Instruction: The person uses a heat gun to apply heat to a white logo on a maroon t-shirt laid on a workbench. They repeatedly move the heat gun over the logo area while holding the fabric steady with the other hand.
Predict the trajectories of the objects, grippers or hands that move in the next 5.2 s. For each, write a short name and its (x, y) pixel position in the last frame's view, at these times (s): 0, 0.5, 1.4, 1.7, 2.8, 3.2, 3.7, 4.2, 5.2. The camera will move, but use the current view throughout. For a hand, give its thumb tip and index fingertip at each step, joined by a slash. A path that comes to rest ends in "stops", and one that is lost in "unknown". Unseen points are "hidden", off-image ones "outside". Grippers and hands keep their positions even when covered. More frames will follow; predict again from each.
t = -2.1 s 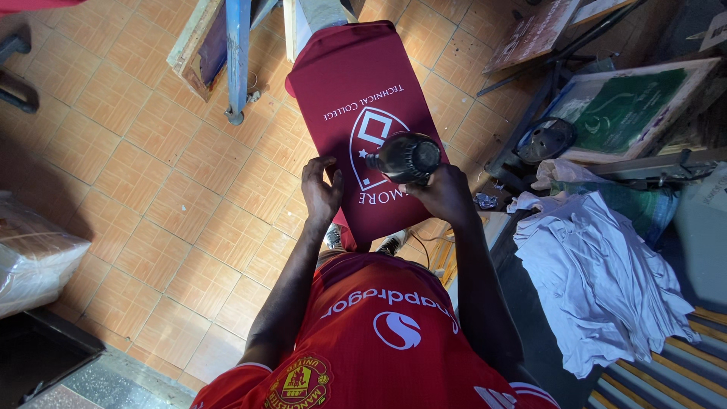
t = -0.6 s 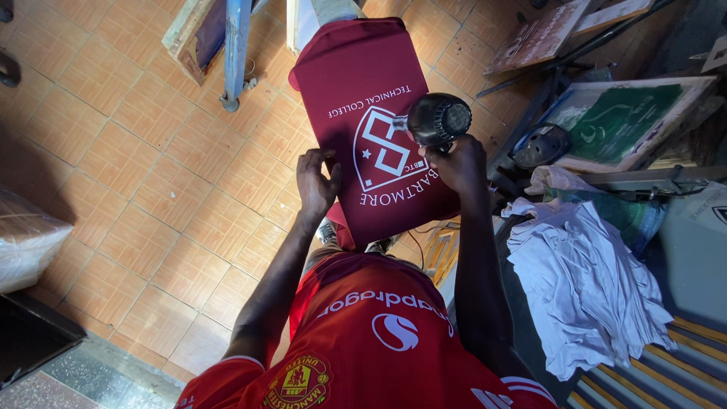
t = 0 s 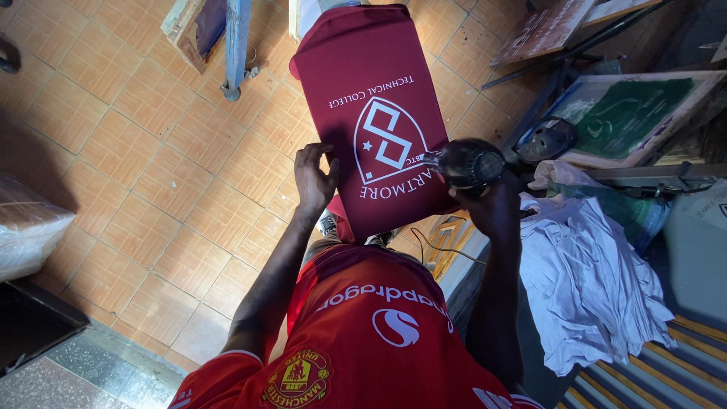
black hair dryer (heat gun): (468, 165) (477, 174) (384, 166) (388, 98) (451, 157) (454, 161) (410, 139) (406, 154) (469, 162)
left hand: (338, 162)/(332, 149) (339, 169)/(334, 153) (325, 167)/(324, 154) (330, 170)/(328, 158) (337, 161)/(337, 161) (335, 165)/(335, 165) (330, 167)/(330, 169) (329, 163)/(329, 163) (335, 162)/(335, 162)
right hand: (449, 189)/(467, 181) (458, 198)/(478, 195) (385, 194)/(397, 192) (385, 134)/(392, 133) (436, 187)/(448, 187) (437, 192)/(443, 197) (399, 170)/(412, 172) (401, 188)/(418, 194) (447, 190)/(457, 186)

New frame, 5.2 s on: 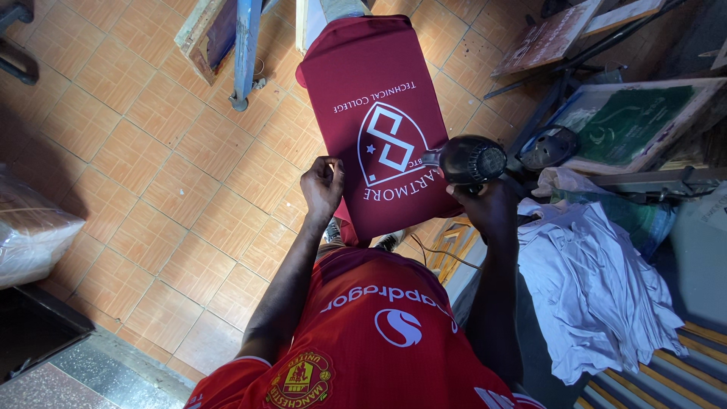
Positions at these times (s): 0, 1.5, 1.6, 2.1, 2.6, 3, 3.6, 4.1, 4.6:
black hair dryer (heat gun): (469, 161) (438, 63) (430, 66) (375, 102) (388, 147) (461, 164) (434, 198) (419, 195) (447, 183)
left hand: (339, 164)/(339, 164) (338, 166)/(334, 153) (338, 165)/(332, 152) (330, 162)/(324, 153) (329, 158)/(319, 138) (335, 158)/(325, 138) (345, 160)/(342, 147) (336, 162)/(337, 157) (339, 163)/(340, 158)
right hand: (448, 189)/(458, 185) (422, 100)/(433, 99) (413, 104)/(424, 103) (376, 133)/(384, 130) (385, 176)/(404, 175) (443, 182)/(467, 201) (418, 225)/(436, 219) (409, 217)/(420, 214) (428, 211)/(445, 196)

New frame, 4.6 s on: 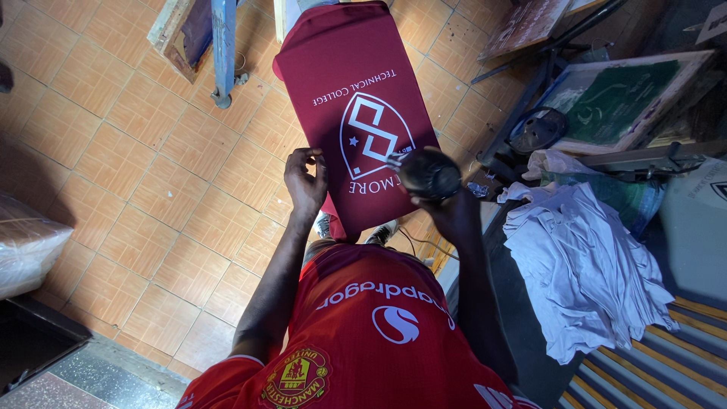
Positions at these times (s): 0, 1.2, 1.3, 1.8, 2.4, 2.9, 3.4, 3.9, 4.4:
black hair dryer (heat gun): (428, 174) (406, 136) (411, 124) (400, 118) (416, 90) (412, 93) (363, 104) (420, 84) (438, 80)
left hand: (319, 158)/(320, 154) (320, 160)/(321, 155) (319, 159)/(320, 155) (320, 156)/(322, 151) (316, 153)/(317, 148) (319, 151)/(320, 145) (325, 158)/(318, 141) (327, 159)/(320, 140) (340, 142)/(332, 122)
right hand: (410, 204)/(427, 187) (393, 164)/(407, 162) (393, 149)/(406, 149) (391, 151)/(401, 136) (382, 116)/(392, 124) (382, 121)/(386, 119) (350, 133)/(359, 130) (387, 112)/(397, 115) (404, 111)/(409, 114)

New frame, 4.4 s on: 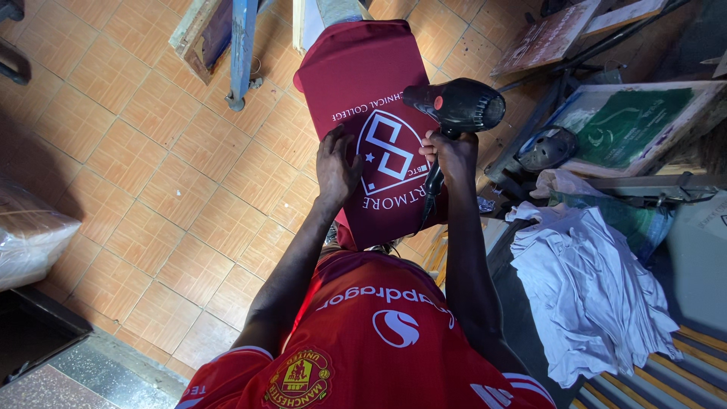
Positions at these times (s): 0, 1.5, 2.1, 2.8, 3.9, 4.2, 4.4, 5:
black hair dryer (heat gun): (462, 106) (445, 96) (430, 114) (470, 165) (442, 182) (475, 187) (472, 194) (389, 161)
left hand: (359, 158)/(353, 138) (344, 164)/(338, 149) (334, 169)/(329, 157) (346, 166)/(343, 156) (343, 173)/(340, 164) (345, 173)/(343, 164) (347, 172)/(346, 163) (347, 180)/(334, 157)
right hand: (427, 133)/(431, 136) (414, 126)/(422, 127) (415, 150)/(418, 150) (451, 194)/(454, 197) (418, 210)/(428, 209) (442, 208)/(447, 220) (440, 216)/(448, 227) (382, 190)/(395, 193)

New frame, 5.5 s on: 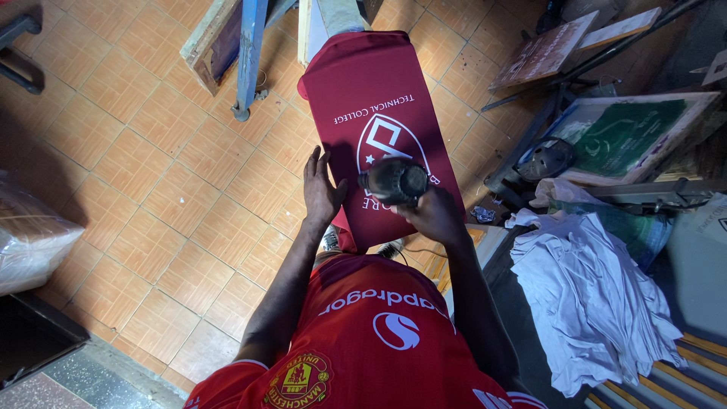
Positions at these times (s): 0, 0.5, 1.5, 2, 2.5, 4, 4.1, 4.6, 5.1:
black hair dryer (heat gun): (396, 182) (465, 184) (456, 211) (399, 214) (452, 191) (450, 125) (454, 117) (389, 108) (414, 93)
left hand: (345, 184)/(329, 154) (346, 178)/(339, 158) (347, 174)/(345, 161) (341, 179)/(339, 165) (346, 180)/(347, 171) (342, 176)/(344, 170) (343, 174)/(344, 167) (350, 164)/(345, 150) (352, 166)/(347, 153)
right hand: (394, 208)/(405, 217) (455, 211)/(466, 205) (445, 240)/(457, 227) (401, 240)/(406, 231) (437, 219)/(452, 210) (434, 155)/(442, 156) (435, 148)/(442, 148) (386, 138)/(392, 135) (401, 123)/(411, 124)

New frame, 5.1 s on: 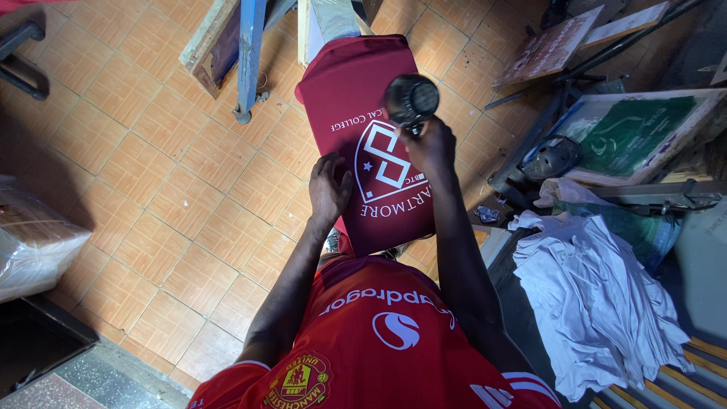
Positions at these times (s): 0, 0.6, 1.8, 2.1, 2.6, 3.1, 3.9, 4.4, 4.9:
black hair dryer (heat gun): (410, 101) (386, 117) (351, 127) (398, 112) (393, 145) (400, 192) (467, 168) (409, 137) (430, 157)
left hand: (350, 174)/(345, 160) (349, 171)/(347, 164) (348, 177)/(343, 167) (344, 182)/(335, 162) (340, 181)/(326, 158) (332, 179)/(323, 158) (344, 187)/(343, 185) (345, 188)/(348, 182) (338, 185)/(346, 180)
right hand: (398, 131)/(407, 132) (383, 147)/(388, 147) (355, 154)/(364, 149) (391, 144)/(398, 137) (389, 175)/(396, 173) (396, 219)/(409, 215) (446, 194)/(454, 206) (400, 163)/(412, 160) (415, 182)/(430, 176)

